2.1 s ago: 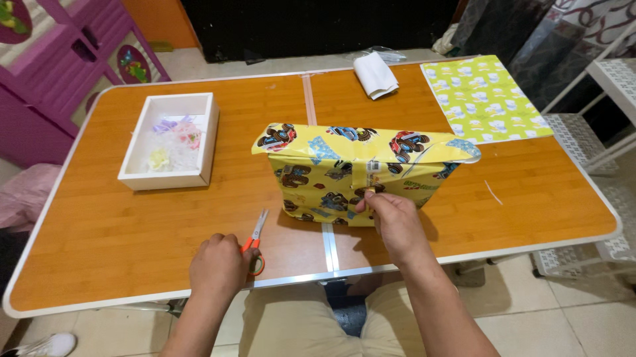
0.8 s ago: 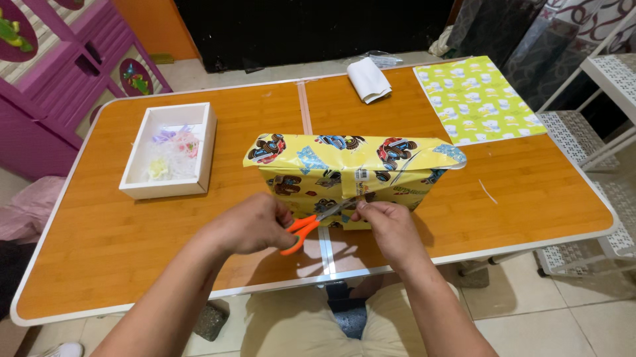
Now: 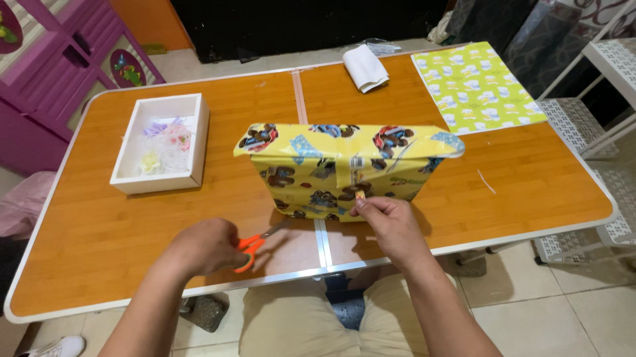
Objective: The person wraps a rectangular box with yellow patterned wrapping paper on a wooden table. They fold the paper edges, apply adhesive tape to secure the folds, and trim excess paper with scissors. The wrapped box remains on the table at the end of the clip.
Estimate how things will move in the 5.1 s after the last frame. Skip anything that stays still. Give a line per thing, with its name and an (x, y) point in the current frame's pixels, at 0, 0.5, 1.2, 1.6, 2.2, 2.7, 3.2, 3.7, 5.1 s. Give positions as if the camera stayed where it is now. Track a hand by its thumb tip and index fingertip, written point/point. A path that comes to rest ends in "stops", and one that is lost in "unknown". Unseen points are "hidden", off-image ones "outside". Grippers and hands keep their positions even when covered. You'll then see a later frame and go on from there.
orange-handled scissors: (257, 241) (253, 239) (259, 235) (259, 235) hidden hidden (258, 236) (251, 250) (341, 202)
small roll of clear tape: (360, 197) (359, 204) (369, 213) (373, 206) (373, 189) (373, 188) (379, 188) (375, 189) (373, 196)
left hand: (241, 261)/(231, 251) (252, 248)/(249, 242) (363, 210)/(360, 207) (371, 164)/(364, 164) (372, 140)/(374, 139) (378, 175)/(376, 146) (258, 246)/(240, 238) (243, 269)/(235, 266) (314, 221)/(305, 221)
right hand: (361, 203)/(353, 215) (356, 212)/(349, 219) (362, 221)/(356, 234) (371, 213)/(358, 225) (378, 189)/(362, 202) (374, 189)/(362, 208) (382, 187)/(367, 204) (378, 189)/(365, 205) (376, 200)/(368, 217)

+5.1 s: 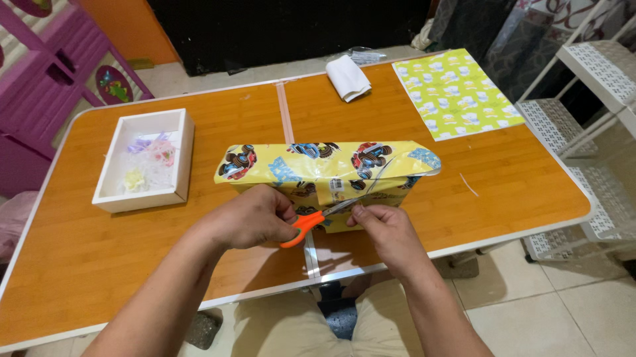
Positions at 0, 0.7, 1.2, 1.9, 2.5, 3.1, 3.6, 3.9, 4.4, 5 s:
orange-handled scissors: (320, 216) (228, 257) (232, 255) (242, 249) (242, 249) (242, 249) (242, 249) (242, 249) (236, 253) (229, 270)
small roll of clear tape: (356, 207) (345, 221) (339, 224) (364, 223) (391, 196) stops
left hand: (295, 236)/(286, 236) (225, 278)/(209, 270) (265, 247)/(267, 236) (355, 227)/(351, 221) (387, 149)/(381, 149) (398, 179)/(389, 159) (392, 180)/(390, 166) (392, 183)/(390, 156) (240, 273)/(216, 269) (226, 294)/(209, 294)
right hand: (358, 211)/(352, 228) (343, 237)/(337, 242) (337, 240)/(332, 243) (357, 236)/(350, 243) (401, 202)/(383, 207) (397, 200)/(384, 210) (395, 197)/(393, 213) (390, 202)/(383, 213) (392, 198)/(374, 213) (398, 198)/(385, 218)

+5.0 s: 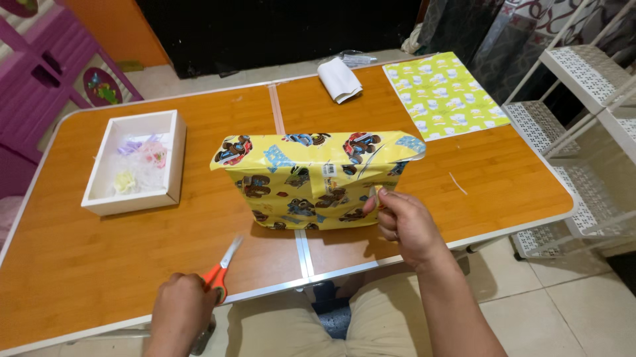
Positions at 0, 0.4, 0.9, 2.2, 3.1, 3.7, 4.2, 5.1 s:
box wrapped in yellow monster-truck paper: (317, 180) (317, 180) (317, 180) (317, 180) (317, 180) (317, 180) (317, 180) (306, 172)
orange-handled scissors: (222, 268) (272, 271) (342, 205) (282, 259) hidden hidden (305, 247) (305, 247)
small roll of clear tape: (379, 193) (374, 190) (375, 193) (371, 218) (413, 176) (416, 164) (399, 171) (388, 182)
left hand: (219, 292)/(201, 292) (259, 302)/(234, 298) (317, 230)/(300, 232) (270, 279)/(268, 273) (405, 141)/(394, 144) (394, 137)/(385, 142) (397, 146)/(396, 140) (395, 172)/(390, 141)
right hand: (385, 190)/(373, 210) (378, 191)/(371, 210) (377, 194)/(370, 214) (373, 231)/(365, 245) (422, 183)/(406, 194) (426, 160)/(417, 177) (406, 168)/(400, 186) (391, 181)/(392, 195)

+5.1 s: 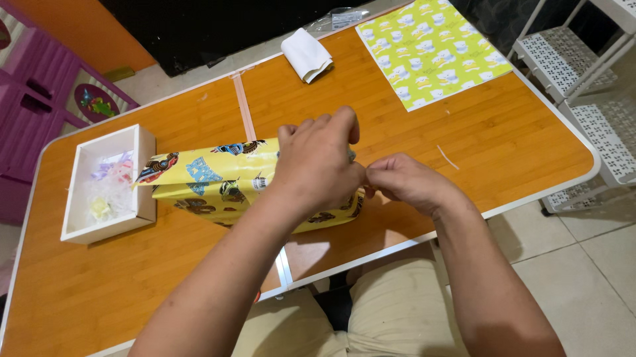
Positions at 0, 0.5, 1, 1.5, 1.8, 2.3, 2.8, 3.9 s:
box wrapped in yellow monster-truck paper: (260, 186) (257, 179) (256, 166) (267, 166) stops
orange-handled scissors: (252, 278) (252, 278) (252, 278) (252, 278) (260, 269) (262, 276) (286, 268) (279, 273)
small roll of clear tape: (364, 178) (346, 207) (342, 208) (337, 209) (335, 210) (339, 210) (341, 208) (355, 219)
left hand: (359, 173)/(348, 139) (338, 200)/(338, 161) (329, 209)/(331, 148) (327, 215)/(300, 157) (258, 277)/(242, 264) (252, 296)/(246, 288) (276, 299)/(254, 296) (267, 296)/(244, 295)
right hand: (366, 177)/(370, 193) (347, 208)/(347, 223) (340, 211)/(343, 227) (341, 210)/(340, 225) (340, 207)/(344, 229) (341, 206)/(347, 227) (344, 205)/(351, 226) (361, 219)/(359, 236)

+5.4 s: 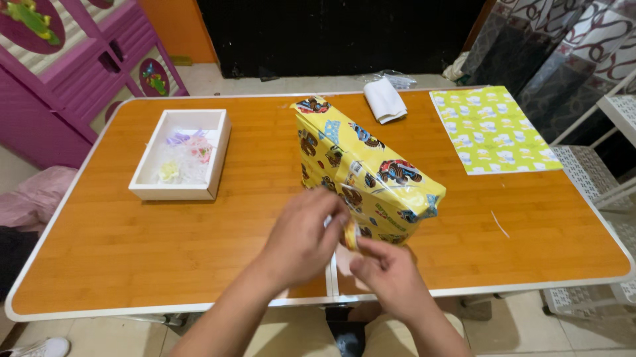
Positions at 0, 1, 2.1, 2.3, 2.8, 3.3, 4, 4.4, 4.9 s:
box wrapped in yellow monster-truck paper: (364, 174) (391, 196) (406, 203) (396, 201) stops
orange-handled scissors: hidden (286, 233) (286, 233) (286, 233) (286, 233) (286, 233) (270, 242) (262, 248) (276, 240)
small roll of clear tape: (351, 236) (380, 202) (367, 204) (366, 205) (360, 211) (356, 216) (354, 213) (352, 212) (350, 208)
left hand: (341, 219)/(337, 221) (367, 177)/(360, 181) (367, 174)/(372, 173) (368, 174)/(372, 172) (364, 196)/(363, 180) (362, 203)/(370, 180) (268, 265)/(252, 258) (246, 260)/(242, 258) (253, 264)/(235, 262)
right hand: (354, 262)/(351, 244) (389, 221)/(378, 211) (368, 217)/(355, 216) (366, 215)/(353, 215) (359, 215)/(348, 219) (358, 216)/(346, 225) (355, 216)/(343, 229) stops

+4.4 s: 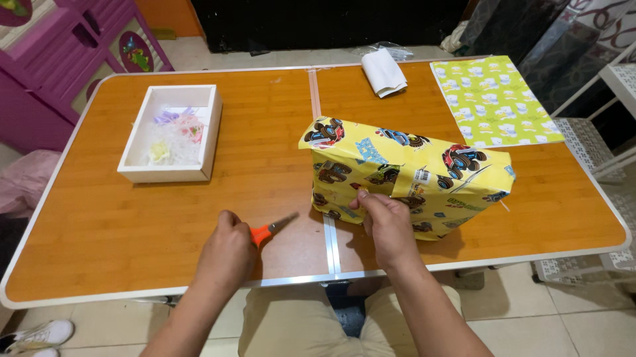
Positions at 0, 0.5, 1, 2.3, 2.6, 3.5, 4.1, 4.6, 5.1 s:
box wrapped in yellow monster-truck paper: (403, 179) (403, 179) (403, 179) (403, 179) (403, 179) (403, 179) (401, 183) (392, 180) (374, 174)
orange-handled scissors: (266, 231) (284, 223) (302, 214) (271, 227) (279, 224) (279, 227) (278, 229) (278, 229) hidden
small roll of clear tape: (362, 191) (359, 188) (359, 188) (367, 230) (372, 233) (410, 208) (373, 167) (320, 183) hidden
left hand: (250, 243)/(245, 241) (260, 249)/(241, 248) (282, 241)/(263, 231) (262, 249)/(258, 237) (290, 240)/(286, 236) (389, 199)/(387, 197) (388, 141)/(381, 148) (323, 167)/(327, 171) (336, 190)/(335, 193)
right hand: (364, 193)/(354, 208) (363, 191)/(356, 207) (363, 191)/(356, 206) (367, 245)/(362, 248) (371, 246)/(366, 248) (410, 249)/(411, 215) (444, 207)/(449, 169) (398, 135)/(396, 119) (373, 202)/(377, 143)

